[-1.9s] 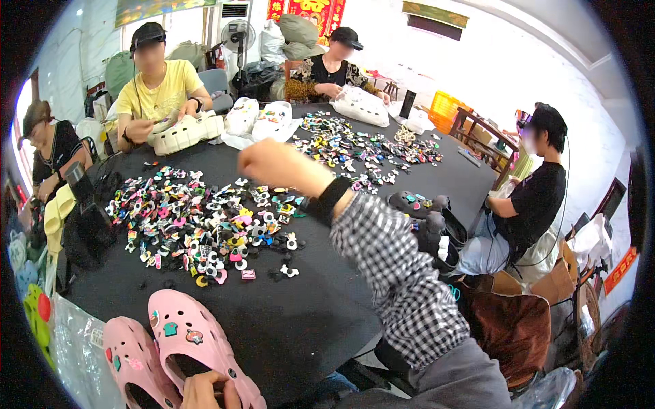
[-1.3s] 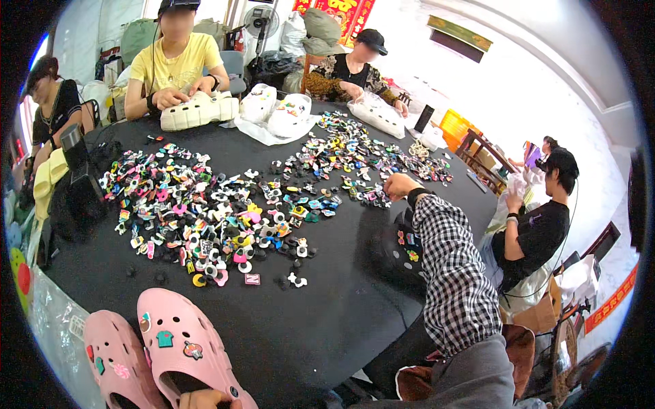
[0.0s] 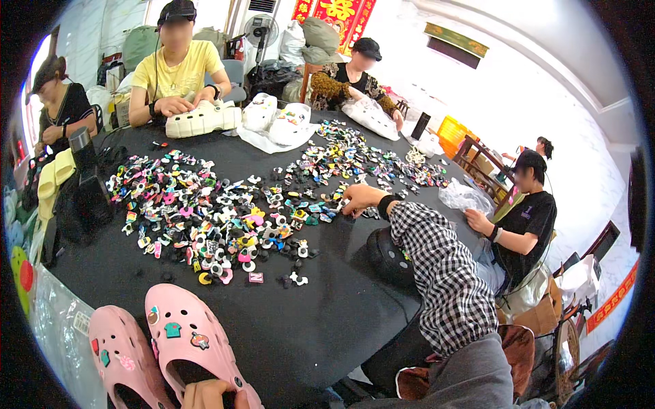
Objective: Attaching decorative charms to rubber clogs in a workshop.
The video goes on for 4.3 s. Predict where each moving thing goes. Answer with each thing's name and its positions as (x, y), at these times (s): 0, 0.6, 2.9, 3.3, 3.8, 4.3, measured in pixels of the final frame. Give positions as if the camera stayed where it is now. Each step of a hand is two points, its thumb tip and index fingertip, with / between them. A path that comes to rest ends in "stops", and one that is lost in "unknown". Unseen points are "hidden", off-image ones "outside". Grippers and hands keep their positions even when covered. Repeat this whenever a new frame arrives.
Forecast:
pink star charm: hidden hidden (267, 268) (267, 268) (263, 263) (264, 252)
right hand: (344, 215)/(349, 206) (275, 254)/(275, 242) (270, 224)/(270, 217) (272, 235)/(270, 225) (268, 267)/(262, 257) (267, 247)/(264, 240)

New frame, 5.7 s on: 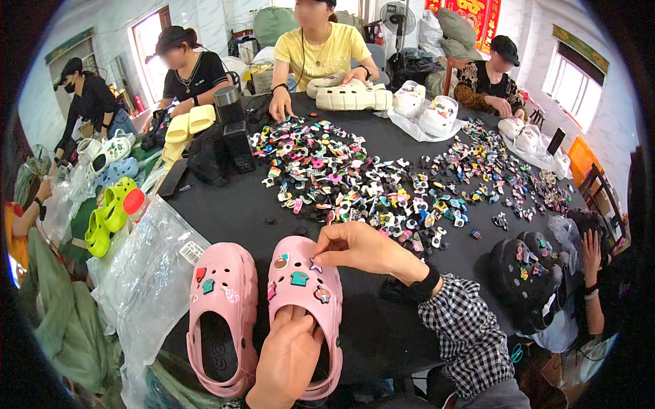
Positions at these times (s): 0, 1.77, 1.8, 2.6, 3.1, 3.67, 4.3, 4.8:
pink letter N charm: hidden hidden hidden hidden (411, 202) (407, 220) (408, 223) (405, 202)
left hand: (305, 318)/(311, 289) (310, 312)/(325, 291) (310, 311)/(324, 289) (294, 312)/(303, 297) (287, 319)/(298, 307) (281, 323)/(294, 315) (186, 359)/(191, 319) (185, 325)/(209, 308)
right hand: (317, 261)/(319, 257) (321, 263)/(310, 233) (326, 258)/(316, 228) (383, 256)/(381, 247) (411, 206)/(410, 202) (411, 222)/(409, 221) (408, 223)/(414, 218) (411, 204)/(406, 201)

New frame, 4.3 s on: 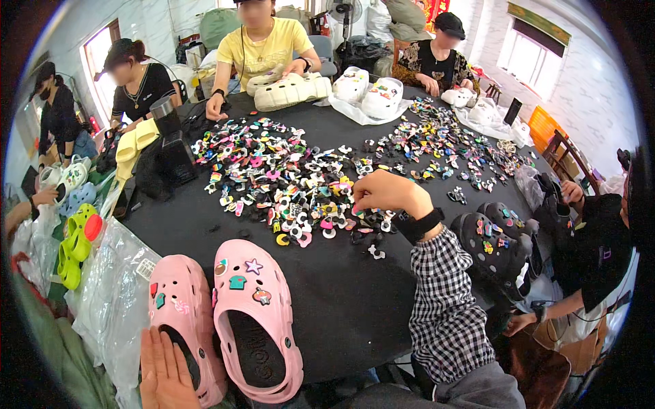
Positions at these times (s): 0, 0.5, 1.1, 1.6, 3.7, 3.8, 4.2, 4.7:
pink clog with red bag charm: (184, 322) (181, 325) (183, 317) (183, 316) (207, 324) (209, 323) (206, 326) (189, 327)
pink letter N charm: (356, 210) (348, 188) (337, 181) (279, 220) (187, 317) (190, 316) (192, 319) (186, 301)
left hand: (151, 372)/(153, 334) (150, 340)/(168, 321) (158, 305)/(172, 285) (182, 322)/(184, 307) (247, 358)/(236, 341) (249, 358)/(238, 342) (247, 361)/(230, 339) (211, 353)/(193, 324)
right hand: (356, 210)/(361, 203) (355, 190)/(350, 187) (338, 185)/(331, 181) (280, 228)/(275, 218) (189, 310)/(133, 240) (189, 314)/(138, 244) (192, 323)/(147, 256) (186, 301)/(159, 245)

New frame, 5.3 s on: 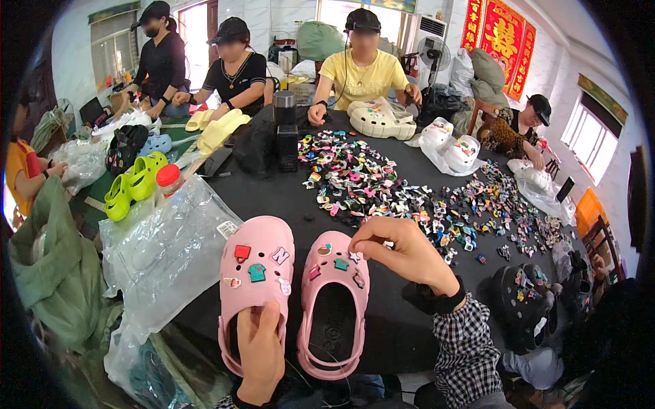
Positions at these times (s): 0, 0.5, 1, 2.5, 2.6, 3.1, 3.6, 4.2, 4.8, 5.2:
pink clog with star and cupcake charms: (335, 301) (335, 301) (335, 301) (335, 290) (334, 291) (340, 290) (342, 293) (336, 293) (346, 289) (349, 287)
pink clog with red bag charm: (256, 291) (245, 288) (247, 288) (274, 288) (273, 288) (279, 289) (279, 292) (267, 286) (287, 281) (298, 287)
pink letter N charm: (279, 256) (282, 249) (287, 250) (295, 250) (295, 250) (300, 247) (298, 251) (279, 248) (280, 247) (273, 257)
clear plastic shoe bag: (169, 245) (169, 245) (169, 245) (177, 243) (176, 245) (68, 195) (121, 156) (136, 169) stops
left hand: (269, 305)/(262, 285) (260, 291)/(263, 280) (251, 287)/(267, 275) (179, 292)/(169, 275) (162, 284)/(151, 266) (117, 210)/(76, 188) (165, 244)/(162, 230) (210, 282)/(206, 263) (216, 279)/(211, 262) (220, 278)/(214, 260)
right hand: (360, 247)/(357, 243) (353, 287)/(340, 276) (312, 334)/(290, 315) (320, 327)/(290, 313) (320, 326)/(290, 312) (319, 328)/(292, 311) (320, 333)/(292, 315) (334, 351)/(301, 330) (303, 364)/(278, 329) (308, 362)/(298, 343)

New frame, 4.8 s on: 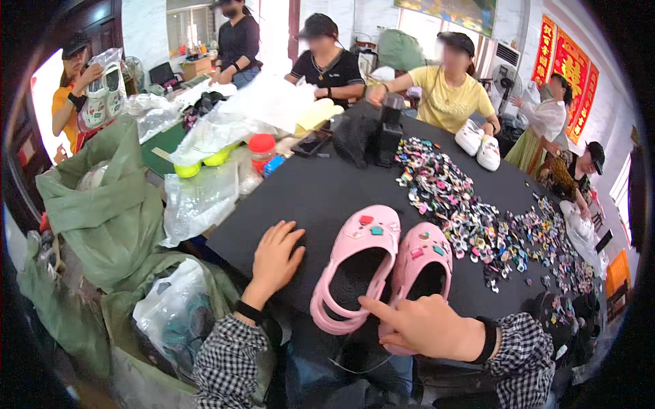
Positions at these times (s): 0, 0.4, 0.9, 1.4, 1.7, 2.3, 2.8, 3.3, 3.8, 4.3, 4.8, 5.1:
pink clog with star and cupcake charms: (420, 281) (424, 279) (452, 234) (336, 116) (244, 94) (246, 105) stops
pink clog with red bag charm: (356, 268) (368, 275) (439, 281) (293, 102) (219, 101) (211, 116) stops
pair of black clogs with colorful charms: (553, 317) (553, 317) (553, 317) (553, 317) (553, 317) (553, 317) (553, 317) (545, 333) (545, 333) (523, 321) (411, 278) (354, 231)
left hand: (301, 249)/(301, 232) (306, 249)/(304, 231) (309, 245)/(305, 230) (316, 251)/(307, 235) (317, 251)/(308, 235) (310, 249)/(304, 232) (297, 242)/(292, 225) (295, 240)/(289, 225) (300, 243)/(295, 228) (295, 247)/(294, 231) (302, 247)/(299, 229) (281, 241)/(270, 211)
right hand: (382, 338)/(371, 301) (394, 334)/(388, 315) (462, 246)/(464, 231) (275, 69)/(272, 62) (216, 66)/(223, 55) (344, 85)/(334, 76) (591, 294)/(590, 285) (563, 345)/(571, 340) (556, 346)/(560, 344) (538, 334)/(544, 327) (445, 293)/(446, 276) (375, 235)/(383, 223)

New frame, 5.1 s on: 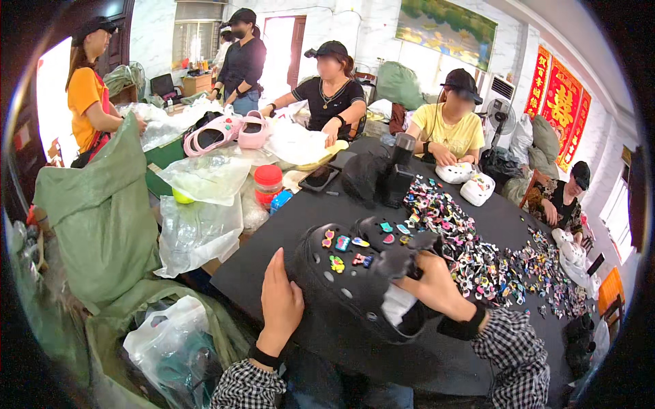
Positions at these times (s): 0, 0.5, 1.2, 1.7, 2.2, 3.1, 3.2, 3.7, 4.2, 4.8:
pair of black clogs with colorful charms: (366, 274) (355, 271) (342, 169) (286, 124) (297, 141) (279, 151) stops
left hand: (292, 283)/(283, 252) (297, 286)/(292, 255) (315, 292)/(311, 271) (321, 296)/(315, 276) (324, 299)/(319, 279) (313, 294)/(312, 277) (304, 290)/(305, 274) (306, 283)/(301, 268) (300, 335)/(302, 311) (171, 338)/(152, 320)
right hand: (395, 281)/(400, 268) (379, 288)/(398, 275) (371, 168)/(366, 167) (303, 118)/(303, 120) (298, 139)/(303, 143) (386, 324)/(365, 310) (423, 376)/(401, 361) (464, 401)/(453, 387) (487, 378)/(480, 374) (452, 378)/(445, 374)

